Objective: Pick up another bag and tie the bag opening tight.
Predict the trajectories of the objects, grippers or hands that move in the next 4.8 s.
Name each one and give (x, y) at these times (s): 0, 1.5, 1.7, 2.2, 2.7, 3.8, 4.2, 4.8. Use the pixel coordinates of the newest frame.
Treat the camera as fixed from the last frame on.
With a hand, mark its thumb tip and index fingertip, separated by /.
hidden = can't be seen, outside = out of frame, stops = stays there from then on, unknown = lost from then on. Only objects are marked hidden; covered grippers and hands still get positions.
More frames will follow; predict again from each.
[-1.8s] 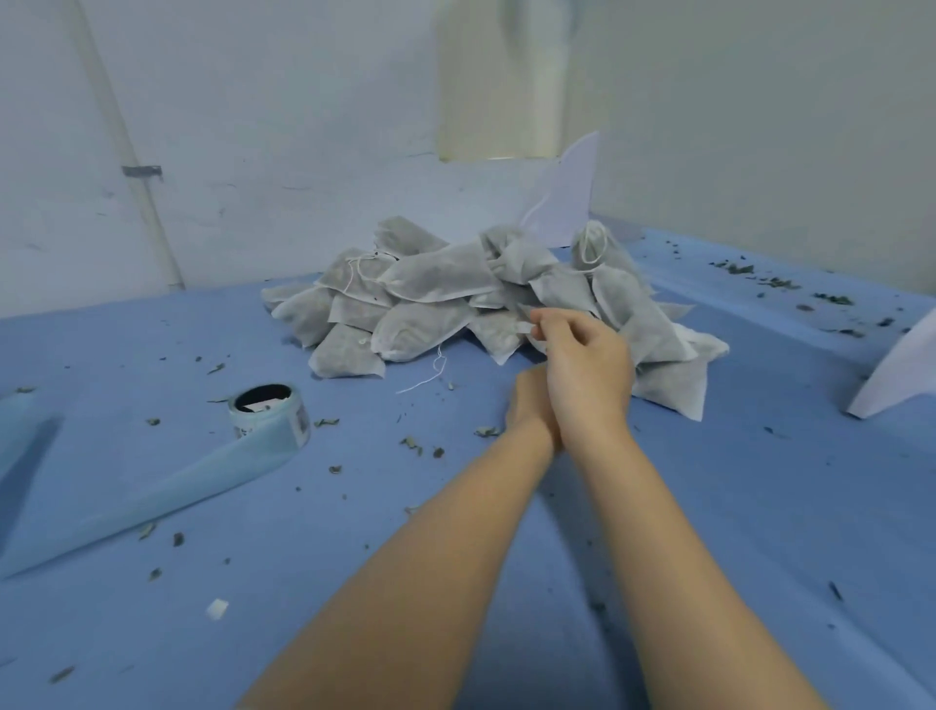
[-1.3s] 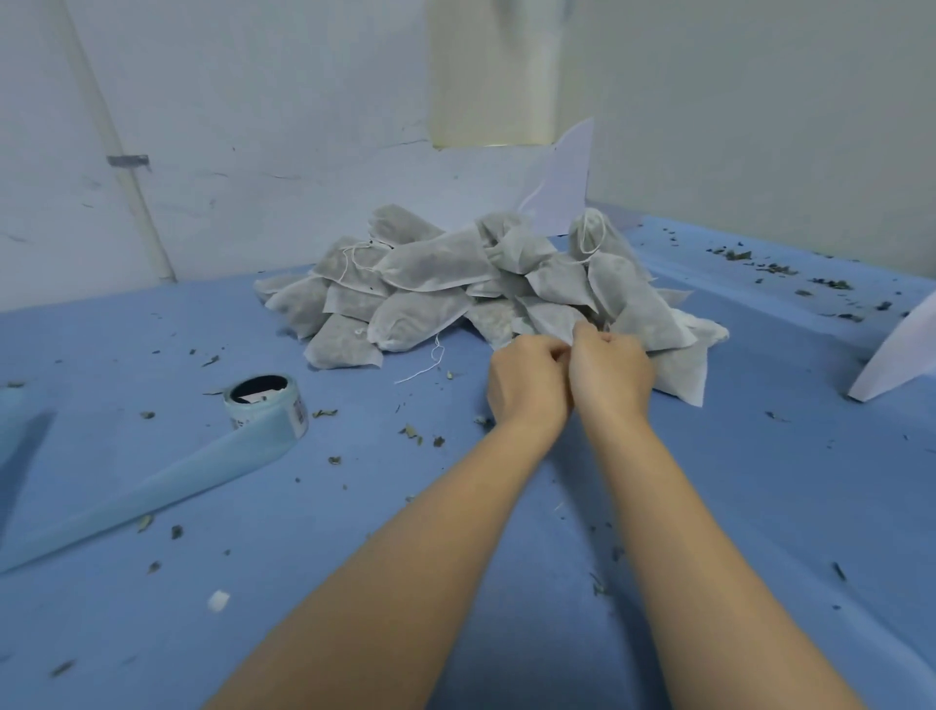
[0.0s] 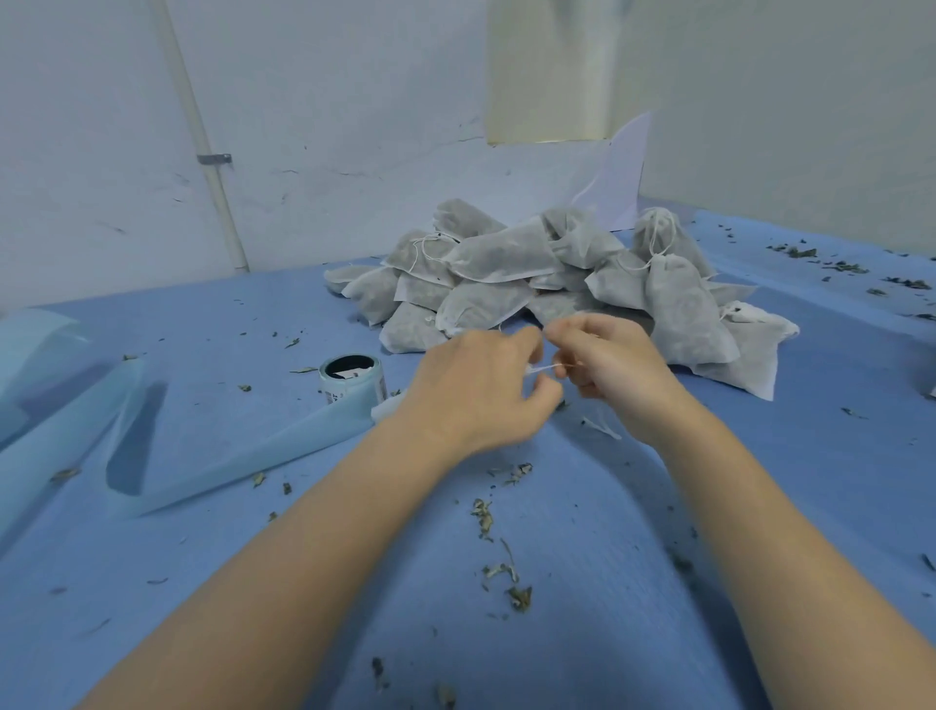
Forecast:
white drawstring sachet: (392, 410) (376, 445) (409, 444) (382, 451) (381, 447) (378, 452) (429, 434) (517, 414)
left hand: (543, 361)/(534, 348) (470, 348)/(483, 362) (471, 350)/(486, 361) (487, 355)/(498, 371) (474, 359)/(490, 380) (474, 346)/(474, 349) (483, 347)/(494, 353) (467, 330)/(455, 347)
right hand: (546, 329)/(540, 341) (484, 372)/(500, 363) (492, 380)/(492, 395) (491, 360)/(491, 375) (493, 354)/(498, 359) (488, 340)/(485, 357) (493, 341)/(486, 354) (543, 313)/(544, 319)

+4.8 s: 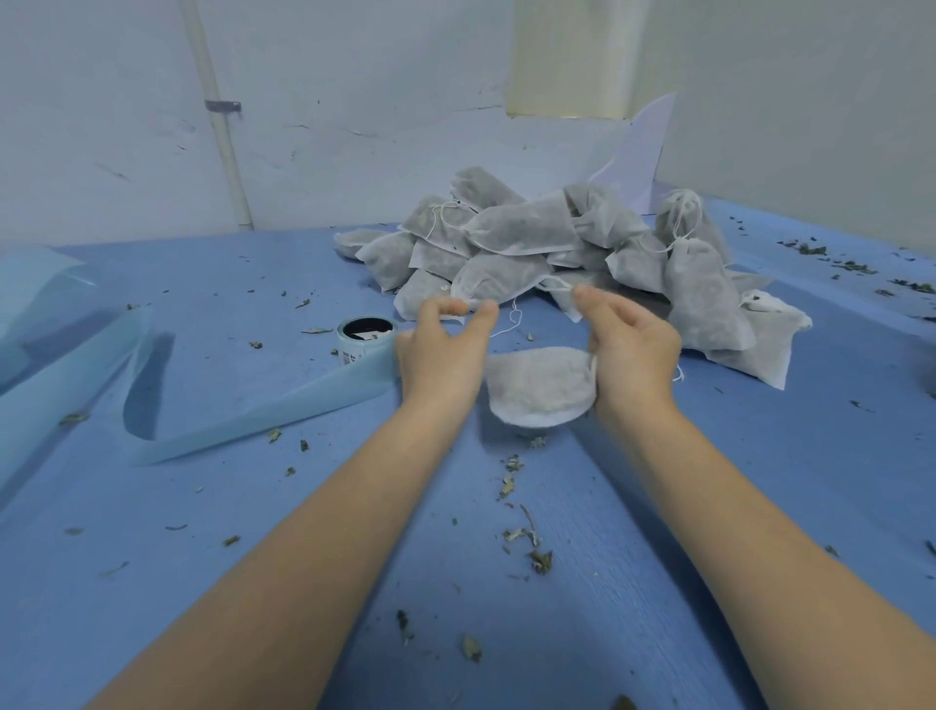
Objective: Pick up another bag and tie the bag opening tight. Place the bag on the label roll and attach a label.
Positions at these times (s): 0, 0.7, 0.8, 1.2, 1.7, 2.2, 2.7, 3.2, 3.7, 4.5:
white drawstring sachet: (540, 385) (506, 367) (505, 365) (432, 309) (359, 286) (362, 297) (366, 300) (369, 301) (371, 300) (431, 305)
white barcode label: hidden hidden hidden hidden hidden (386, 367) (392, 360) (381, 368) (369, 405) (445, 299)
left hand: (493, 297)/(480, 314) (501, 297)/(524, 334) (515, 327)/(524, 342) (407, 278)/(417, 292) (317, 253)/(314, 270) (325, 263)/(312, 280) (327, 263)/(313, 280) (329, 267)/(313, 288) (327, 267)/(310, 287) (433, 270)/(447, 276)
right hand: (571, 285)/(572, 292) (513, 332)/(518, 335) (513, 334)/(519, 340) (501, 280)/(485, 282) (382, 359)/(394, 314) (388, 364)/(395, 331) (395, 356)/(403, 346) (391, 357)/(396, 361) (374, 401)/(383, 401) (437, 297)/(460, 301)

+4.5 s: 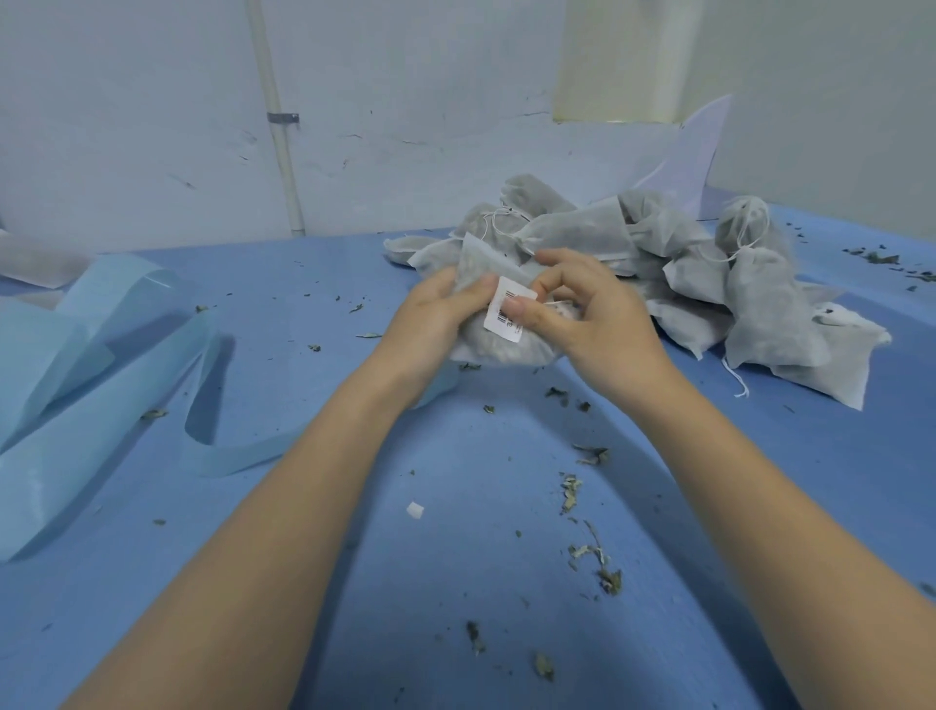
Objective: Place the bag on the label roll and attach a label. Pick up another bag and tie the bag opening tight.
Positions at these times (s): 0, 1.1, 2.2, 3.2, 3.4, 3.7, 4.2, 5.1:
white drawstring sachet: (494, 315) (473, 313) hidden hidden hidden hidden hidden hidden
white drawstring sachet: hidden hidden (553, 284) (600, 325) (608, 327) (547, 357) (489, 422) (495, 458)
white barcode label: (509, 309) (464, 302) hidden hidden hidden hidden hidden hidden
left hand: (498, 280)/(509, 285) (448, 278)/(459, 300) (526, 304)/(516, 274) (617, 335)/(612, 257) (636, 334)/(604, 303) (602, 340)/(555, 310) (576, 373)/(569, 349) (555, 342)/(567, 340)
right hand: (500, 306)/(525, 311) (477, 308)/(519, 288) (588, 285)/(569, 292) (623, 324)/(616, 327) (626, 303)/(610, 308) (605, 321)/(582, 315) (568, 354)/(557, 365) (610, 340)/(600, 322)

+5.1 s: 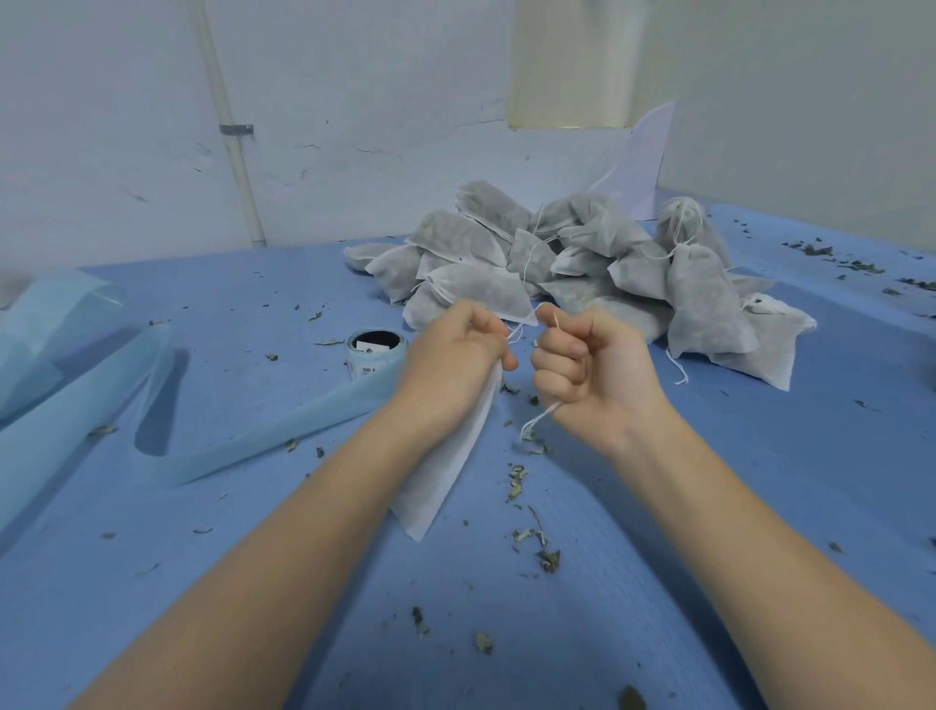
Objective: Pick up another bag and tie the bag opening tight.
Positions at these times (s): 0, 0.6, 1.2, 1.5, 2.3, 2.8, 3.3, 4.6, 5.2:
white drawstring sachet: (446, 454) (444, 463) (449, 450) (382, 442) (405, 443) (392, 439) (518, 472) (469, 344) (359, 296)
left hand: (498, 340)/(507, 337) (499, 332)/(505, 349) (498, 328)/(513, 346) (496, 330)/(499, 342) (511, 327)/(516, 318) (491, 325)/(491, 329) (447, 311)/(459, 315) (467, 318)/(465, 323) (324, 266)/(322, 290)
right hand: (548, 335)/(537, 319) (510, 362)/(469, 314) (507, 347)/(500, 352) (516, 317)/(521, 350) (518, 336)/(525, 342) (503, 325)/(501, 335) (496, 322)/(506, 336) (495, 305)/(490, 307) (369, 387)/(374, 331)

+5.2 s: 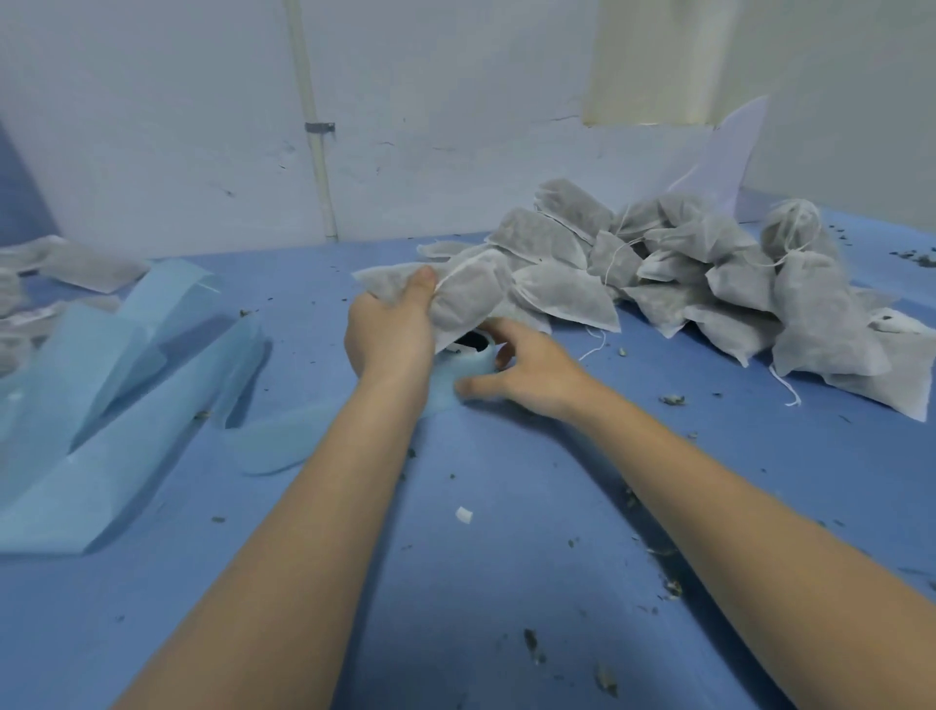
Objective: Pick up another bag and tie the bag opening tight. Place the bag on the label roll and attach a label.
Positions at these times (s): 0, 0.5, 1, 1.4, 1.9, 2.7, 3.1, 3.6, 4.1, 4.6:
white drawstring sachet: (453, 296) (460, 305) (468, 307) (470, 306) (475, 306) (502, 285) (533, 307) (552, 311) (557, 315) (546, 331)
label roll with blue backing strip: (468, 360) (469, 366) (471, 374) (472, 374) (485, 372) stops
white barcode label: hidden hidden (483, 380) (482, 379) (481, 396) (561, 329) (573, 327) (579, 312) (574, 329) (536, 317)
left hand: (421, 264)/(419, 288) (429, 270)/(406, 291) (440, 272)/(415, 292) (440, 274)/(416, 294) (447, 275)/(418, 297) (490, 261)/(465, 273) (574, 294)/(540, 288) (596, 339)/(561, 303) (576, 357)/(564, 309) (524, 287)/(513, 312)
right hand: (454, 388)/(459, 330) (448, 399)/(480, 336) (481, 376)/(483, 365) (477, 374)/(499, 383) (463, 406)/(476, 401) (542, 332)/(582, 331) (552, 317)/(578, 272) (562, 313)/(587, 265) (569, 293)/(570, 299) (551, 310)/(609, 300)

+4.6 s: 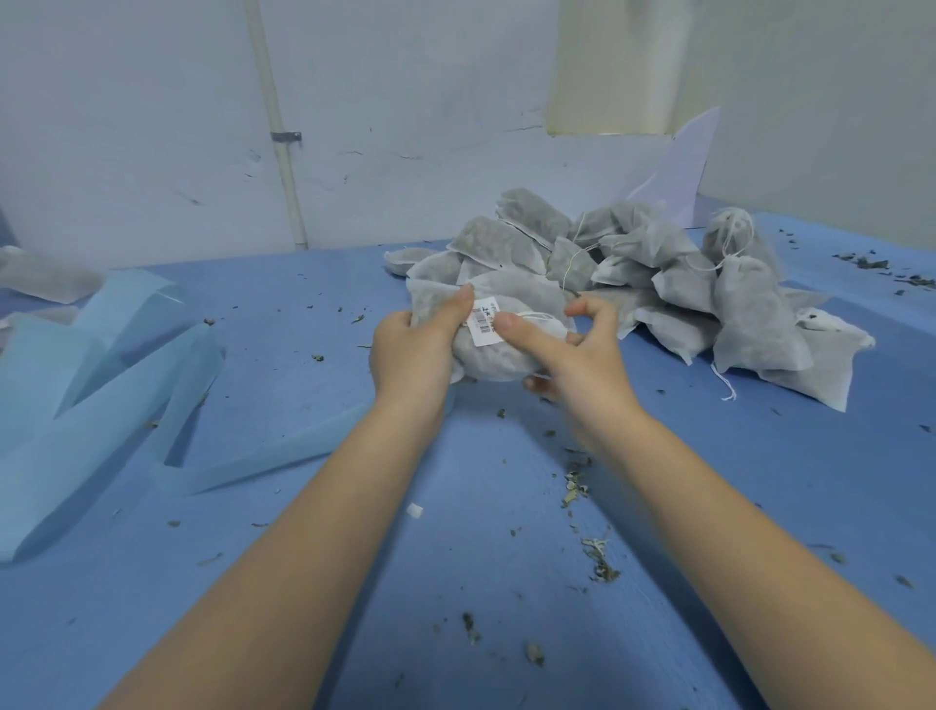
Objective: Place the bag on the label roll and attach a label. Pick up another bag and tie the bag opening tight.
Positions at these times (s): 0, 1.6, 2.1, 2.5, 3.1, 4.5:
white drawstring sachet: (519, 288) (535, 279) (594, 294) (543, 380) (536, 390) (504, 438)
left hand: (471, 293)/(464, 316) (518, 289)/(516, 295) (592, 315)/(580, 309) (541, 368)/(532, 339) (552, 384)/(548, 348) (549, 335)/(544, 353)
right hand: (495, 314)/(552, 304) (616, 314)/(610, 302) (606, 263)/(599, 259) (569, 363)/(541, 366) (538, 380)/(551, 392) (563, 370)/(520, 312)

